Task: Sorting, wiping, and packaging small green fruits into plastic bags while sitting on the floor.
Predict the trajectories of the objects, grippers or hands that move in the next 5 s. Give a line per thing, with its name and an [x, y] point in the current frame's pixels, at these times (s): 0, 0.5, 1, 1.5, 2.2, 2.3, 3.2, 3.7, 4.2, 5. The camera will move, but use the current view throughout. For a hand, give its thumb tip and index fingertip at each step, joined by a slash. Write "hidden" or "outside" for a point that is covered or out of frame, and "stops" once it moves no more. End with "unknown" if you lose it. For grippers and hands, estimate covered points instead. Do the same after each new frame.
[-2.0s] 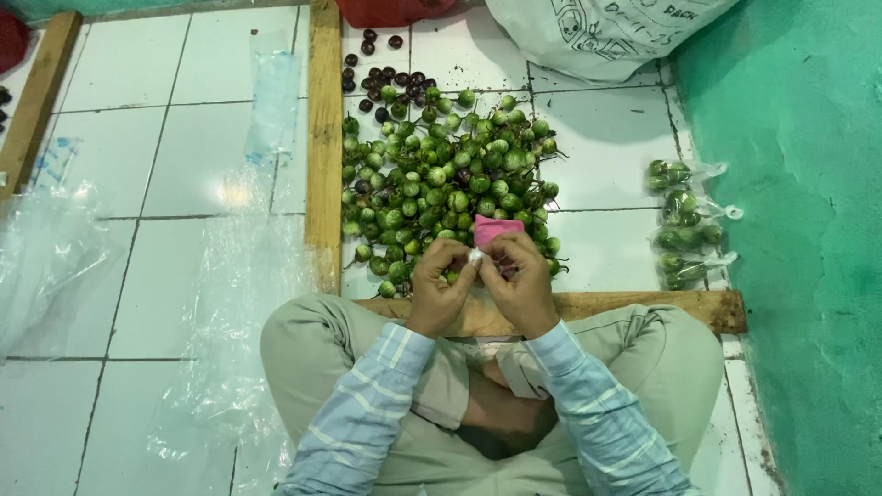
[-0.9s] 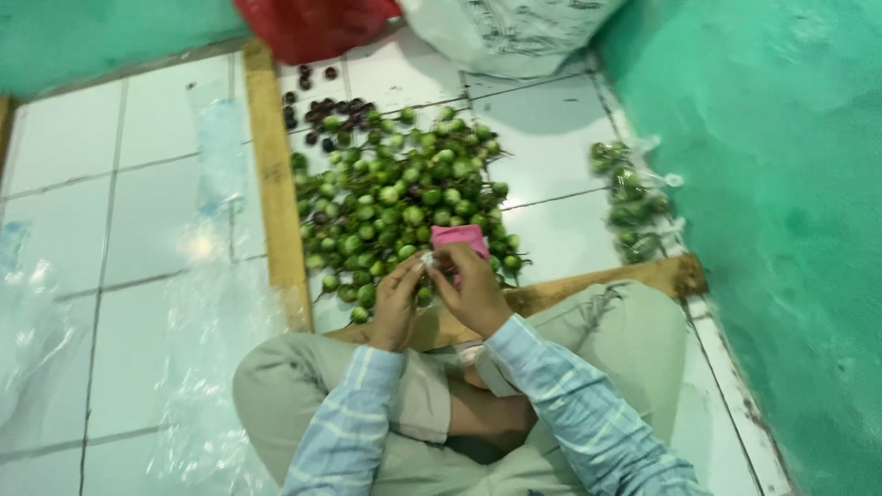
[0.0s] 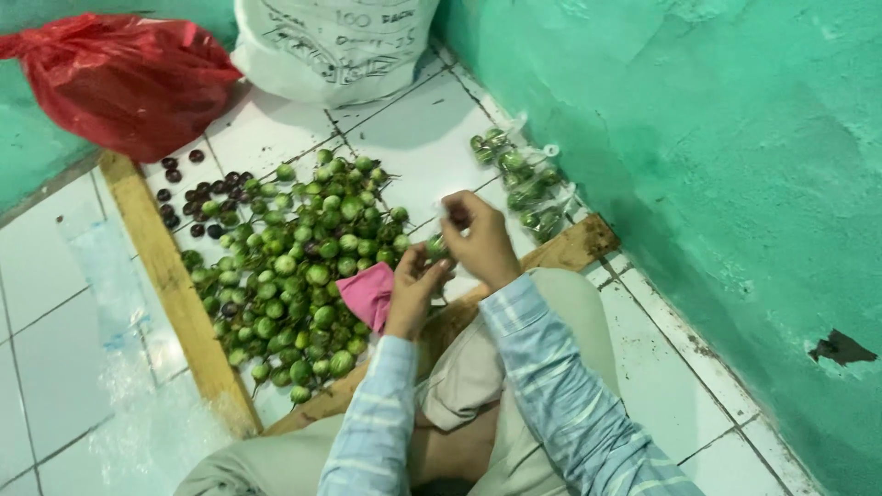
small knotted plastic bag of green fruits: [438, 244] [544, 216] [557, 224] stops
pink cloth with yellow patch: [367, 293] [367, 293] [367, 293] [367, 295] [405, 259] [402, 275] [366, 316] [367, 313] [362, 321] [369, 318]
left hand: [447, 267]/[435, 247] [534, 204]/[520, 190] [511, 247]/[504, 234] [349, 347]/[346, 330] [334, 371]/[328, 369] [340, 370]/[334, 366] [352, 340]/[320, 325] [370, 346]/[341, 323] [365, 347]/[353, 319] [365, 351]/[355, 327]
right hand: [444, 219]/[442, 202] [563, 186]/[584, 171] [490, 202]/[502, 190] [367, 333]/[367, 281] [392, 272]/[379, 253] [376, 272]/[369, 266] [345, 304]/[337, 312] [338, 319]/[341, 321] [323, 346]/[341, 331] [334, 339]/[349, 333]

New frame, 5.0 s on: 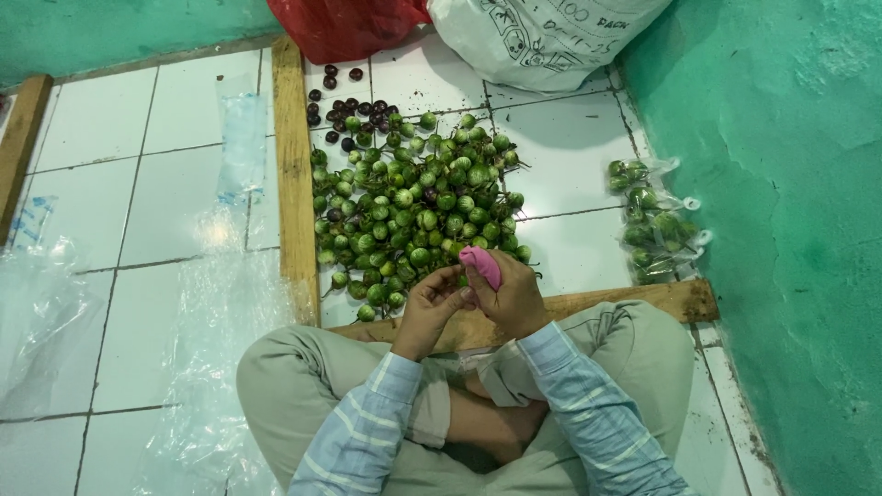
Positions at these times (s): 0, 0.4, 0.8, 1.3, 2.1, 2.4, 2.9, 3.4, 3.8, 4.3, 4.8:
pink cloth with yellow patch: [481, 266] [504, 255] [453, 270] [462, 267] [507, 244] [472, 282] [489, 263] [464, 266] [487, 242] [513, 242] [477, 270]
round green fruit: hidden [458, 265] hidden hidden [458, 279] [459, 276] [461, 270] [467, 276] [470, 281] [476, 288] hidden
left hand: [469, 291]/[464, 268] [449, 273]/[454, 265] [446, 274]/[450, 268] [457, 274]/[454, 256] [456, 279]/[454, 259] [457, 282]/[454, 256] [451, 272]/[451, 258] [450, 274]/[448, 250] [481, 294]/[472, 262] [479, 295]/[473, 273] [453, 276]/[448, 262]
right hand: [463, 265]/[472, 267] [527, 222]/[495, 244] [446, 272]/[456, 256] [458, 249]/[446, 238] [523, 223]/[524, 211] [456, 252]/[456, 262] [482, 246]/[477, 258] [453, 259]/[461, 255] [478, 233]/[479, 223] [542, 222]/[527, 222] [473, 249]/[471, 248]

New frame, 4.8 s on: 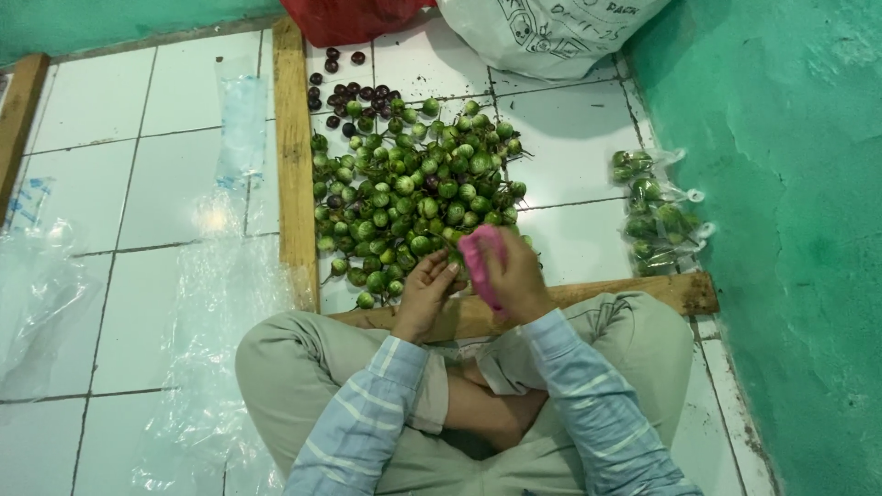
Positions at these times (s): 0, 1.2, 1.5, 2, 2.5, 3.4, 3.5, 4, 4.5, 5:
pink cloth with yellow patch: [482, 262] [555, 231] [552, 230] [554, 230] [558, 232] [565, 224] [540, 226] [480, 247] [492, 245] [477, 260]
round green fruit: hidden hidden hidden hidden hidden [484, 241] [489, 234] [474, 243] [458, 251] hidden
left hand: [456, 266]/[451, 253] [471, 312]/[441, 298] [479, 314]/[445, 301] [448, 287]/[432, 285] [479, 295]/[461, 285] [475, 249]/[475, 234] [482, 249]/[482, 223] [470, 260]/[471, 241] [443, 243]/[460, 239] [460, 253]/[460, 244]
right hand: [478, 240]/[476, 239] [587, 205]/[562, 206] [588, 207]/[566, 206] [579, 206]/[543, 200] [593, 208]/[573, 209] [601, 194]/[575, 196] [554, 206]/[528, 206] [474, 238]/[469, 227] [497, 226]/[475, 227] [472, 236]/[466, 228]

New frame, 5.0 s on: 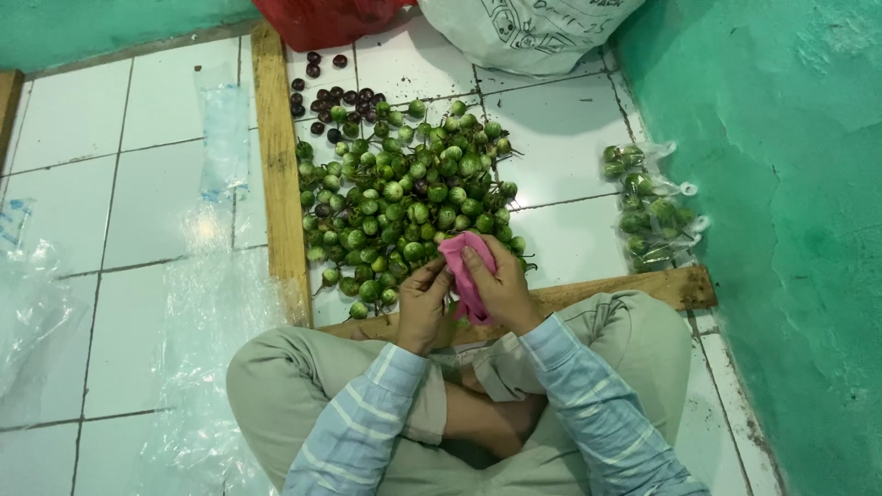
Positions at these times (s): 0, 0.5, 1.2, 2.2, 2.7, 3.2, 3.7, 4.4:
pink cloth with yellow patch: [469, 271] [471, 263] [488, 258] [503, 247] [459, 268] [452, 269] [519, 240] [529, 240]
round green fruit: hidden hidden [458, 269] [456, 270] [446, 289] [437, 306] [430, 320] [441, 322]
left hand: [451, 262]/[451, 254] [440, 262]/[450, 254] [449, 268]/[449, 261] [451, 273]/[448, 253] [449, 271]/[450, 265] [447, 271]/[446, 261] [436, 315]/[421, 306] [445, 322]/[429, 316]
right hand: [462, 248]/[455, 238] [470, 246]/[460, 232] [485, 235]/[473, 232] [514, 212]/[503, 214] [452, 266]/[458, 259] [439, 270]/[453, 251] [514, 221]/[519, 227] [526, 215]/[531, 220]

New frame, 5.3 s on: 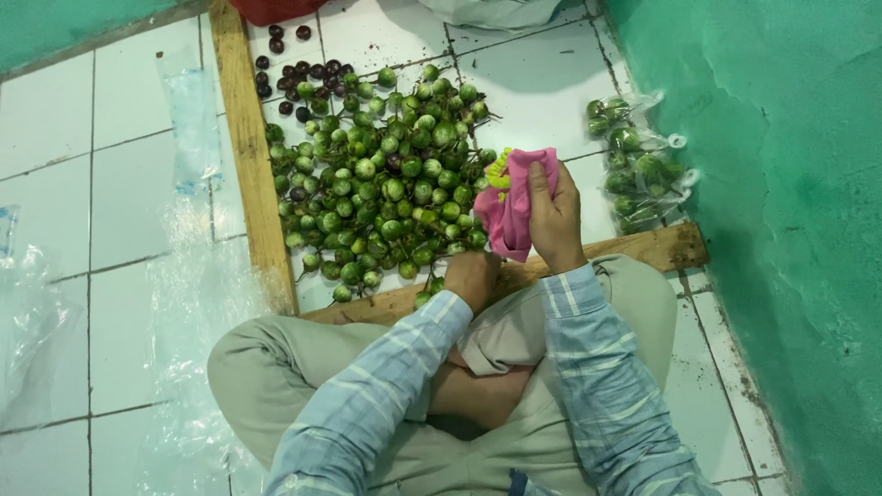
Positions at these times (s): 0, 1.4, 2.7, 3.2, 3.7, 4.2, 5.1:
pink cloth with yellow patch: [514, 201] [526, 188] [438, 237] [459, 227] [452, 240] [458, 230] [421, 237]
round green fruit: hidden [448, 226] hidden [426, 232] [426, 238] stops
left hand: [493, 274]/[489, 275] [441, 209]/[443, 209] [426, 235]/[427, 224] [419, 238]/[414, 221] [443, 249]/[436, 228] [413, 236]/[420, 228] [415, 245]/[414, 243]
right hand: [536, 159]/[521, 172] [569, 143]/[541, 148] [426, 230]/[429, 228] [469, 190]/[456, 191] [439, 218]/[445, 234] [479, 186]/[464, 214] [397, 256]/[411, 216]

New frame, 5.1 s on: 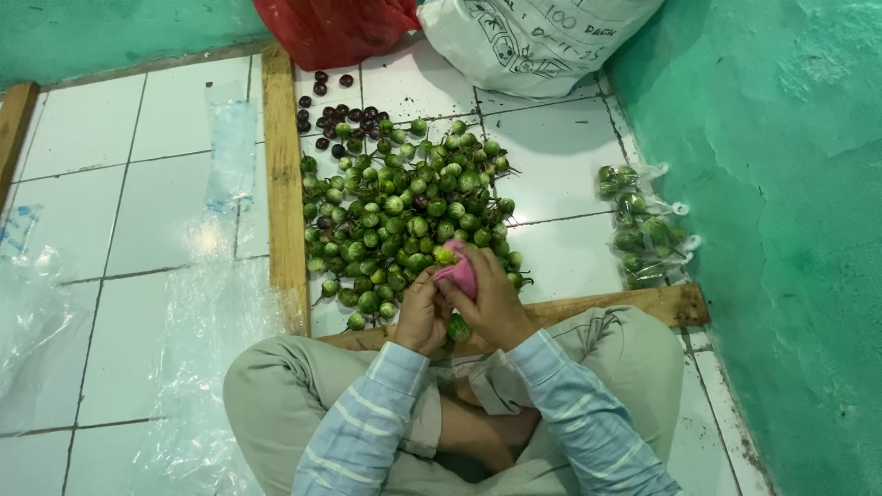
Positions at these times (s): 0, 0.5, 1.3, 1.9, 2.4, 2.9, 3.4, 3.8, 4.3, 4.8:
pink cloth with yellow patch: [455, 270] [480, 270] [493, 263] [468, 250] [470, 252] stops
empty clear plastic bag: hidden hidden hidden hidden hidden hidden hidden [192, 363] [200, 355] [213, 323]
left hand: [443, 278]/[443, 276] [444, 269]/[447, 266] [425, 318]/[414, 319] [422, 332]/[418, 343] [423, 329]/[418, 337] [406, 317]/[398, 316] [232, 352]/[226, 341] [225, 366]/[210, 365] [203, 364]/[209, 356] [184, 338]/[196, 329]
right hand: [436, 285]/[452, 250] [466, 265]/[469, 266] [480, 252]/[485, 244] [461, 289]/[475, 243] [463, 291]/[479, 245] [456, 288]/[459, 257] [263, 346]/[263, 333] [211, 369]/[213, 353] [179, 348]/[193, 316] [233, 301]/[227, 315]

